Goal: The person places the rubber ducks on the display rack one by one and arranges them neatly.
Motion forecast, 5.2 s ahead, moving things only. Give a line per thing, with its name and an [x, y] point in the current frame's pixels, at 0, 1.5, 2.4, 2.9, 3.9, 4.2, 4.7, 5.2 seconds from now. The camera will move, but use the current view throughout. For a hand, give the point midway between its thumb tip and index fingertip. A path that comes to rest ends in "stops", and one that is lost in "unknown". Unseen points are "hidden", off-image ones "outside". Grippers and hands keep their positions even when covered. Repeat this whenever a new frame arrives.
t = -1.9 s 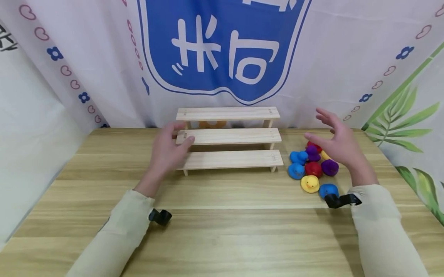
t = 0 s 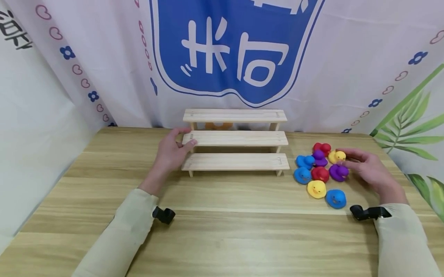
yellow rubber duck: [337, 158] [333, 140] [304, 136] [284, 133] [256, 126] [249, 124] [236, 121] [221, 117]
right hand: [331, 155] [322, 139] [295, 136] [275, 132] [249, 125] [242, 123] [229, 120] [213, 118]

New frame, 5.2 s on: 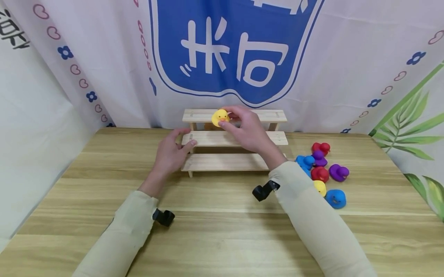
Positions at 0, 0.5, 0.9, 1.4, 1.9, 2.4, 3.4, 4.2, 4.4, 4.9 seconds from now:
yellow rubber duck: [221, 118] [209, 115] stops
right hand: [213, 118] [202, 114] [201, 110] [200, 109] [200, 110] [202, 111] [226, 109] [272, 114] [285, 115] [311, 122]

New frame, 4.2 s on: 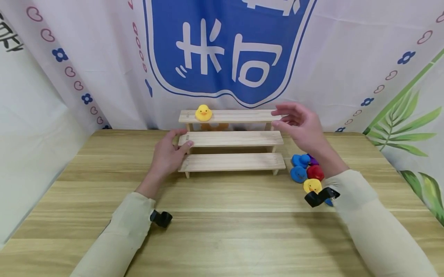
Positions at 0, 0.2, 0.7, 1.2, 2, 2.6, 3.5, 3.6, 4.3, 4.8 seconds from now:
red rubber duck: [316, 146] [316, 146] [316, 146] [316, 146] [316, 146] [314, 146] [315, 135] [312, 133] [296, 114] [274, 108]
right hand: [268, 114] [280, 115] [306, 121] [312, 131] [313, 144] [310, 148] [307, 135] [305, 132] [289, 112] [267, 106]

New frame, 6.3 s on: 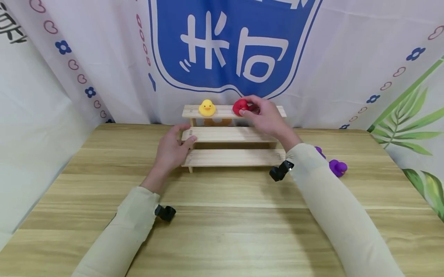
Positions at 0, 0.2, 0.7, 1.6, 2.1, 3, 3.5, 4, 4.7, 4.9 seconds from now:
right hand: [234, 107] [233, 107] [234, 108] [240, 107] [252, 108] [289, 115] [315, 126] [331, 142] [333, 159] [331, 162]

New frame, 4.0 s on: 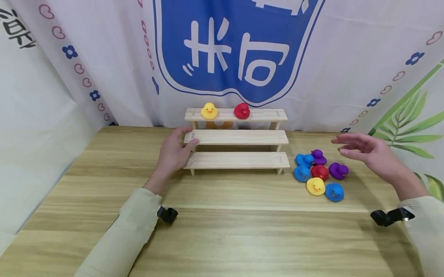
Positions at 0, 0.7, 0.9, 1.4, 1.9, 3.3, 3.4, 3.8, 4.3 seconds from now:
purple rubber duck: [339, 171] [339, 171] [339, 171] [337, 170] [336, 168] [325, 139] [323, 137] [312, 130] [299, 119]
right hand: [332, 145] [334, 161] [332, 164] [329, 168] [325, 167] [317, 137] [315, 135] [304, 128] [292, 118]

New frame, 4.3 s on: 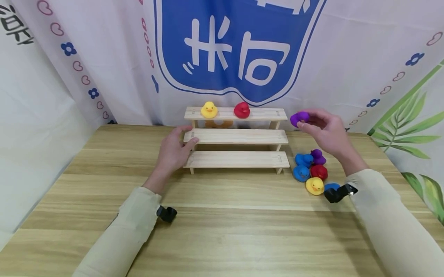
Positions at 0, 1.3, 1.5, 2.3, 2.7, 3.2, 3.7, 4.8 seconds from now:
purple rubber duck: [300, 119] [274, 109] stops
right hand: [292, 118] [267, 107] [266, 109] [271, 107] [284, 114] [301, 128] [307, 138] [307, 155]

